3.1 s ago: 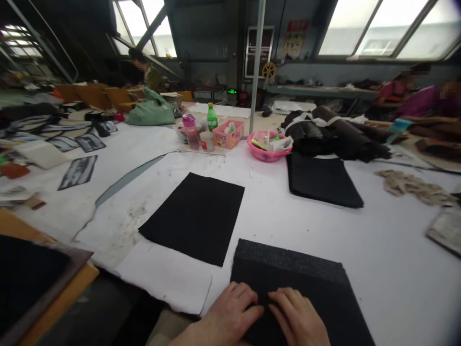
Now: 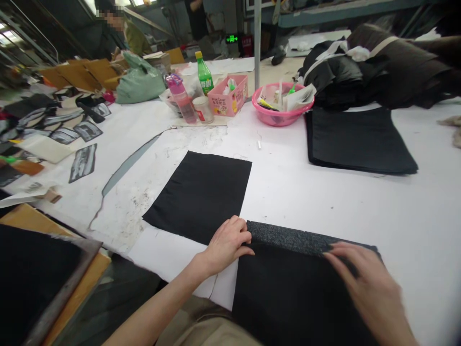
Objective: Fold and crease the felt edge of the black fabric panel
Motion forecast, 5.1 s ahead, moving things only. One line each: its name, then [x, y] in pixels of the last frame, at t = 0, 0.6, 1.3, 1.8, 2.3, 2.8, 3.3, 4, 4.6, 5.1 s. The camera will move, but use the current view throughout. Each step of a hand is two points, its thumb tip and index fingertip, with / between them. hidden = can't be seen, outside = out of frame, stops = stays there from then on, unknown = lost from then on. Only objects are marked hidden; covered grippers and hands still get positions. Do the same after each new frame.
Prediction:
black fabric panel with grey felt edge: [313, 293] [313, 284] [309, 277] [307, 274] [306, 273] [306, 274] [307, 275] [308, 276] [311, 281] [313, 283]
left hand: [254, 253]/[248, 245] [255, 253]/[242, 242] [245, 239]/[248, 242] [245, 242]/[249, 242] [245, 242]/[249, 241] [246, 243]/[249, 241] [246, 243]/[248, 243] [245, 245]/[249, 241] [248, 249]/[254, 240] [246, 251]/[255, 240]

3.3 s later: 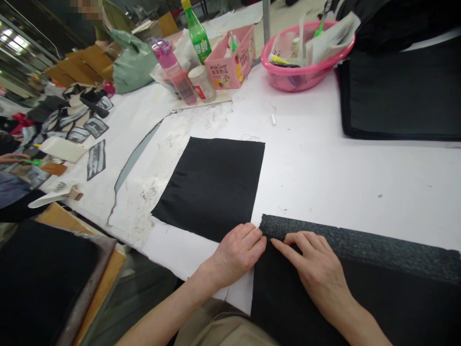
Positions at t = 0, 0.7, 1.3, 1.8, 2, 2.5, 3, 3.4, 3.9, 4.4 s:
black fabric panel with grey felt edge: [351, 294] [353, 296] [357, 304] [361, 306] [359, 305] [361, 306] [364, 308] [365, 314] [366, 318] [366, 319]
left hand: [262, 244]/[266, 243] [261, 246]/[266, 240] [266, 252]/[272, 241] [264, 253]/[273, 240] [265, 255]/[276, 242] [273, 258]/[282, 244] [276, 260]/[288, 246] [280, 259]/[296, 247] [286, 261]/[303, 249] [294, 263]/[313, 252]
right hand: [289, 250]/[274, 241] [287, 251]/[274, 240] [286, 253]/[274, 242] [302, 253]/[286, 244] [303, 255]/[287, 245] [308, 256]/[292, 245] [319, 259]/[300, 248] [327, 260]/[308, 251] [336, 263]/[315, 252] [355, 268]/[331, 258]

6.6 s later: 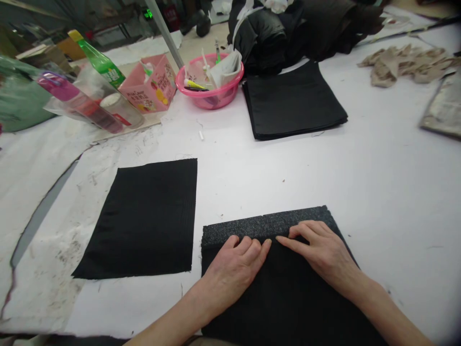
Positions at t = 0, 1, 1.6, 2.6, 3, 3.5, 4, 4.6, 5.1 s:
left hand: [254, 257]/[270, 242] [263, 256]/[278, 241] [271, 255]/[287, 241] [282, 251]/[300, 238] [285, 251]/[304, 238] [294, 250]/[311, 236] [300, 250]/[317, 236] [308, 249]/[325, 235] [309, 249]/[325, 235]
right hand: [296, 242]/[280, 239] [302, 241]/[285, 240] [316, 240]/[301, 237] [329, 241]/[314, 236] [330, 242]/[315, 236] [337, 241]/[322, 236] [344, 242]/[327, 237] [357, 237]/[338, 231] [352, 236]/[338, 234]

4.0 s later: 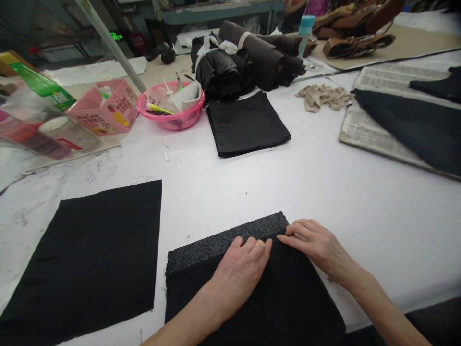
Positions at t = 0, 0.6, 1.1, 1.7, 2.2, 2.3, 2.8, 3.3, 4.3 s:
left hand: [260, 257]/[273, 240] [266, 255]/[278, 238] [267, 254]/[279, 238] [273, 251]/[282, 238] [277, 251]/[285, 235] [277, 251]/[285, 235] [278, 252]/[286, 237] [281, 249]/[289, 235] [283, 249]/[290, 234]
right hand: [292, 242]/[280, 239] [301, 236]/[287, 232] [297, 235]/[287, 236] [297, 237]/[287, 236] [302, 234]/[292, 230] [302, 235]/[291, 232] [302, 237]/[291, 233] [304, 238]/[291, 232] [307, 239]/[293, 232]

